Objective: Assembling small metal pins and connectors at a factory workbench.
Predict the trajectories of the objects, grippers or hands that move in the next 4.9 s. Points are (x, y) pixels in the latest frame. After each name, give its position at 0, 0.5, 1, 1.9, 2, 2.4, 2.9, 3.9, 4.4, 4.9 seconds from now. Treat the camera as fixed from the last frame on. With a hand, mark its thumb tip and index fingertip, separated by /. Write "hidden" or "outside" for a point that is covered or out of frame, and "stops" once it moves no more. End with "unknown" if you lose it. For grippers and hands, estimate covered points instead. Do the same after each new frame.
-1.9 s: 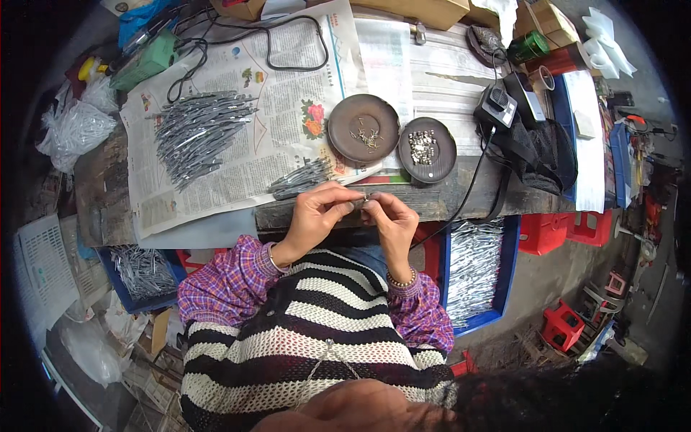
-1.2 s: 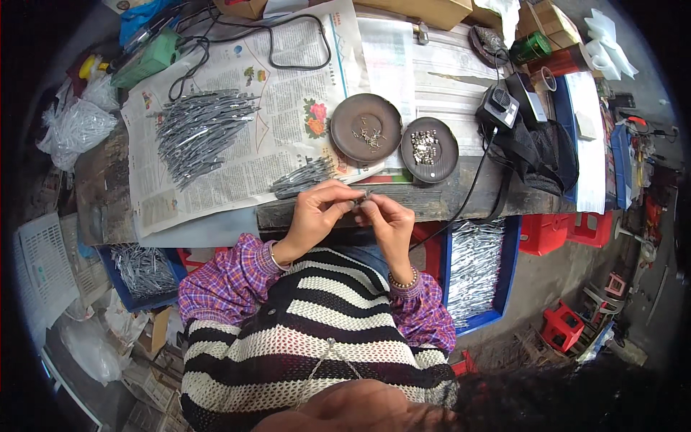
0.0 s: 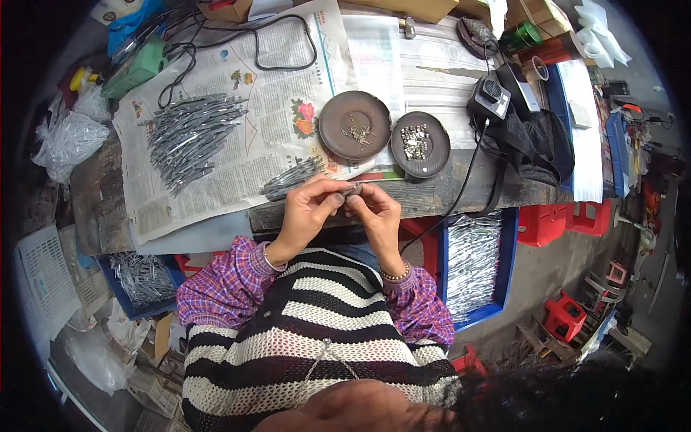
right hand: (350, 199)/(349, 191) (359, 200)/(360, 193) (360, 199)/(366, 195) (360, 200)/(360, 193) (360, 199)/(358, 194) (367, 197)/(360, 196) (367, 196)/(360, 195) (359, 196)/(353, 192) (358, 201)/(357, 198) (360, 196)/(351, 199)

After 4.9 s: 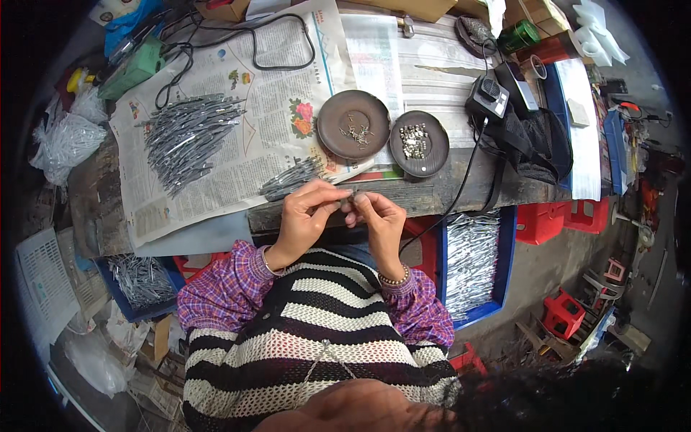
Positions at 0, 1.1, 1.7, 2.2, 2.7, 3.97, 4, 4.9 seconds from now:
right hand: (360, 196)/(350, 199) (353, 209)/(350, 205) (356, 201)/(352, 198) stops

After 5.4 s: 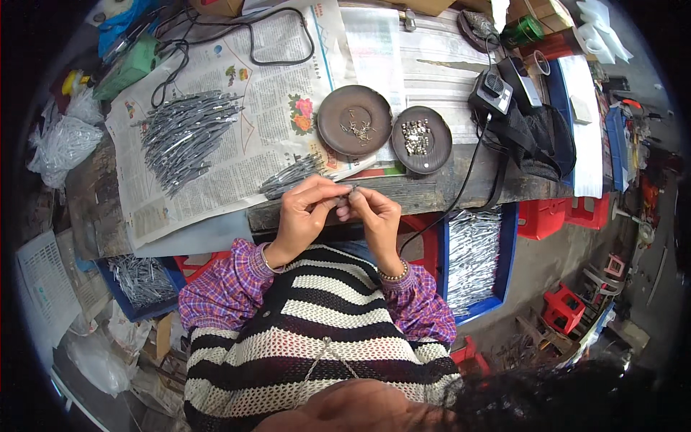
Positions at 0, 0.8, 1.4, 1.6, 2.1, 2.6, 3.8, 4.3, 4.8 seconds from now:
slim silver metal clip: (344, 198) (350, 213) (342, 221) (342, 217) (338, 209) (344, 210) stops
left hand: (335, 199)/(346, 190) (333, 210)/(346, 200) (337, 227)/(349, 220) (336, 222)/(348, 215) (329, 213)/(340, 204) (334, 213)/(347, 204) (335, 212)/(345, 204) (334, 213)/(346, 203) (335, 209)/(347, 198)
right hand: (355, 193)/(345, 192) (373, 211)/(364, 207) (422, 228)/(415, 229) (414, 228)/(408, 228) (424, 203)/(416, 196) (456, 219)/(458, 212) (351, 211)/(352, 209) stops

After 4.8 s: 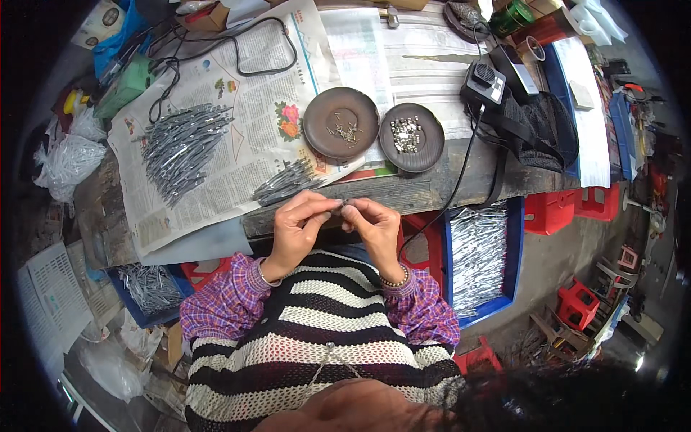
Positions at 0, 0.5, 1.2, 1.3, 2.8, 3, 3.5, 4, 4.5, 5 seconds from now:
slim silver metal clip: (336, 210) (338, 205) (336, 212) (336, 212) (308, 170) hidden hidden hidden hidden hidden
slim silver metal clip: hidden hidden hidden hidden hidden hidden (220, 132) (227, 131) (230, 128) (232, 123)
left hand: (327, 214)/(337, 202) (328, 211)/(335, 203) (329, 217)/(339, 207) (330, 216)/(338, 206) (298, 177)/(307, 164) (288, 165)/(298, 149) (213, 141)/(214, 123) (218, 137)/(221, 125) (223, 134)/(225, 123) (229, 135)/(233, 123)
right hand: (344, 210)/(343, 212) (353, 200)/(354, 194) (344, 212)/(342, 218) (344, 211)/(342, 217) (351, 209)/(347, 206) (346, 211)/(343, 209) stops

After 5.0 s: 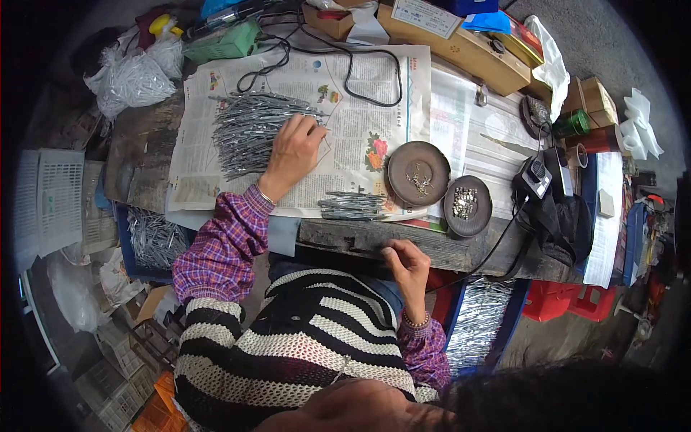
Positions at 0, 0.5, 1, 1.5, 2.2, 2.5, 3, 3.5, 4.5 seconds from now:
slim silver metal clip: (323, 131) (339, 192) (421, 240) (416, 239) (408, 242) (404, 235) (400, 244) (400, 245) (394, 244)
tiny metal spring pin: hidden hidden hidden hidden (405, 184) (404, 219) (405, 229) (403, 229) hidden
left hand: (316, 140)/(324, 131) (355, 192)/(360, 188) (393, 194)/(408, 179) (391, 194)/(395, 188) (396, 187)/(401, 182) (397, 218)/(402, 214) (397, 226)/(401, 220) (395, 227)/(399, 221) (388, 238)/(391, 230)
right hand: (387, 250)/(387, 247) (391, 248)/(395, 232) (420, 244)/(410, 236) (418, 244)/(408, 232) (410, 244)/(403, 230) (404, 244)/(399, 227) (400, 247)/(395, 230) (399, 247)/(394, 231) (393, 256)/(393, 239)

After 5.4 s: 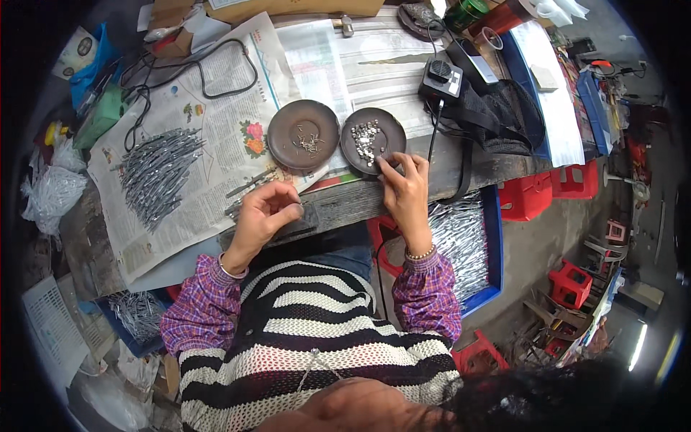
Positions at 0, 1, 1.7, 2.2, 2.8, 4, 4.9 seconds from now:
slim silver metal clip: (300, 211) (314, 214) (318, 217) (316, 218) (314, 214) (314, 215) hidden
small silver connector cap: (377, 159) (322, 209) (327, 209) (325, 208) hidden (321, 208) hidden
left hand: (299, 210)/(295, 203) (308, 221)/(314, 206) (309, 222)/(318, 211) (307, 220)/(316, 209) (307, 221)/(314, 209) (309, 221)/(314, 207) (269, 201)/(261, 167)
right hand: (386, 178)/(382, 160) (323, 217)/(323, 215) (326, 214)/(326, 213) (326, 211)/(318, 215) (326, 207)/(327, 199) (325, 211)/(320, 219) (321, 220)/(316, 218)

